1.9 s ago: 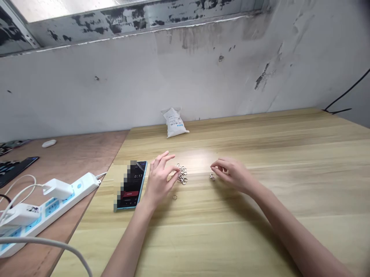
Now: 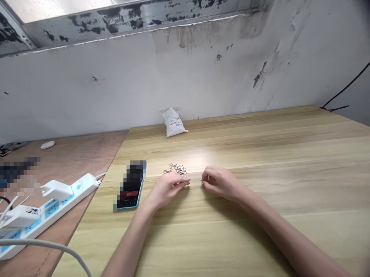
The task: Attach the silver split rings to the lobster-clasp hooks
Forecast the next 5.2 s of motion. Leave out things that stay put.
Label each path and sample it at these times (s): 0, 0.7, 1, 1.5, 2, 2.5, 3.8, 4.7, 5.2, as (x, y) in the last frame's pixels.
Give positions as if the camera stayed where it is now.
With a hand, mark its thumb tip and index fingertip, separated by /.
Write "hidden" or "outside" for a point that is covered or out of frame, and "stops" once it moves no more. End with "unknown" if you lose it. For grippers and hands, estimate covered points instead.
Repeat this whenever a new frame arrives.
silver lobster-clasp hook: (202, 182) (193, 182) (195, 180) (194, 181) (194, 181) (194, 179) hidden (193, 179) (194, 179)
left hand: (188, 183)/(193, 184) (188, 183)/(186, 186) (188, 184)/(189, 186) (186, 177)/(186, 181) (189, 180)/(189, 183) (189, 180)/(189, 183) (194, 182)/(196, 182) (190, 177)/(192, 180) (193, 178)/(192, 181)
right hand: (207, 181)/(205, 184) (198, 182)/(196, 183) (198, 180)/(198, 181) (198, 180)/(197, 182) (198, 180)/(197, 182) (198, 177)/(197, 180) (193, 180)/(188, 178) (195, 180)/(193, 185) (194, 180)/(195, 193)

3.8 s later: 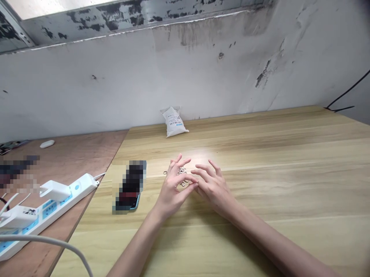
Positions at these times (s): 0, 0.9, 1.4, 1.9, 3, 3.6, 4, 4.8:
left hand: (195, 183)/(197, 184) (190, 179)/(192, 181) (193, 179)/(192, 182) (191, 180)/(193, 183) (190, 178)/(191, 181) (189, 177)/(193, 179) (189, 178)/(192, 181) (184, 180)/(189, 183)
right hand: (194, 182)/(189, 179) (196, 181)/(194, 186) (194, 182)/(196, 194) (198, 177)/(203, 189) (195, 185)/(196, 191) (195, 183)/(191, 178) (201, 178)/(202, 182) (194, 192)/(193, 199)

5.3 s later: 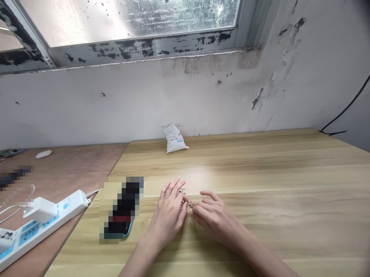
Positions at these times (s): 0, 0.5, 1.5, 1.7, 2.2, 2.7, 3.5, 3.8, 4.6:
silver split ring: (188, 203) (185, 221) stops
silver lobster-clasp hook: (191, 205) (205, 191) hidden hidden hidden hidden (209, 191) stops
silver lobster-clasp hook: hidden hidden hidden hidden (188, 201) (192, 206) (192, 206) (191, 210) (193, 207)
left hand: (183, 203)/(188, 205) (181, 218)/(185, 222) (175, 199)/(178, 198) (179, 199)/(182, 198) (186, 203)/(187, 204) (190, 207)/(191, 209) (188, 205)/(189, 208) (185, 204)/(186, 207) (188, 204)/(190, 208)
right hand: (196, 209)/(196, 219) (210, 189)/(209, 194) (196, 205)/(194, 207) (191, 205)/(191, 204) (190, 205)/(187, 200) (194, 206)/(189, 209) (193, 207)/(193, 211) (193, 210)/(190, 211) (193, 207)/(191, 207)

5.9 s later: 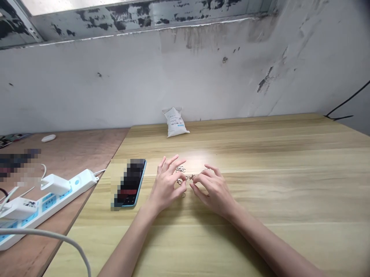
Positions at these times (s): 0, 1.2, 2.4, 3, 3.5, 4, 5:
silver split ring: (187, 178) (188, 181) (175, 197) (175, 197) hidden hidden hidden
silver lobster-clasp hook: (191, 178) (191, 182) (199, 180) (197, 178) hidden hidden hidden
silver split ring: hidden hidden hidden (179, 177) (190, 184) stops
silver lobster-clasp hook: hidden hidden hidden (182, 179) (192, 185) (195, 182) (194, 183)
left hand: (183, 180)/(185, 182) (184, 182)/(186, 184) (172, 180)/(176, 179) (177, 177)/(178, 180) (190, 182)/(190, 185) (192, 183)/(194, 184) (192, 183)/(193, 183)

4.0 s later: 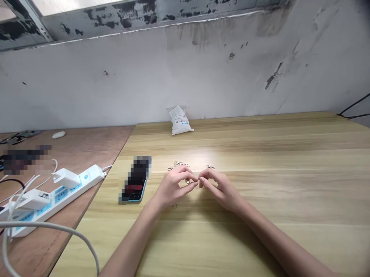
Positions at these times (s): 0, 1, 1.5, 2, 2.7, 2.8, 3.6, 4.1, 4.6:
silver split ring: (198, 181) (197, 182) (198, 179) (198, 183) (195, 183) (195, 182) (191, 175) (191, 178) (193, 180)
left hand: (196, 182)/(198, 183) (197, 181)/(197, 182) (196, 180)/(196, 183) (197, 184)/(198, 186) (193, 183)/(196, 186) (193, 183)/(196, 186) (187, 177)/(188, 180) (187, 179)/(190, 181) (190, 179)/(192, 182)
right hand: (202, 179)/(200, 184) (201, 177)/(198, 181) (200, 179)/(196, 175) (202, 178)/(197, 175) (198, 181)/(199, 183) (198, 181)/(199, 183) (203, 180)/(199, 184) (200, 186)/(197, 190) (196, 184)/(193, 185)

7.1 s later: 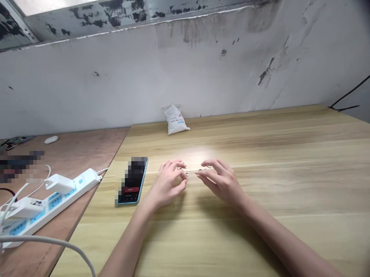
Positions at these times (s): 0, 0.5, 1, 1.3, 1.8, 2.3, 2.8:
silver split ring: (186, 180) (174, 201) stops
left hand: (183, 180)/(184, 183) (181, 187)/(178, 191) (178, 175)/(179, 179) (179, 175)/(180, 176) (179, 175)/(182, 175) (180, 174)/(183, 177) (182, 175)/(183, 173)

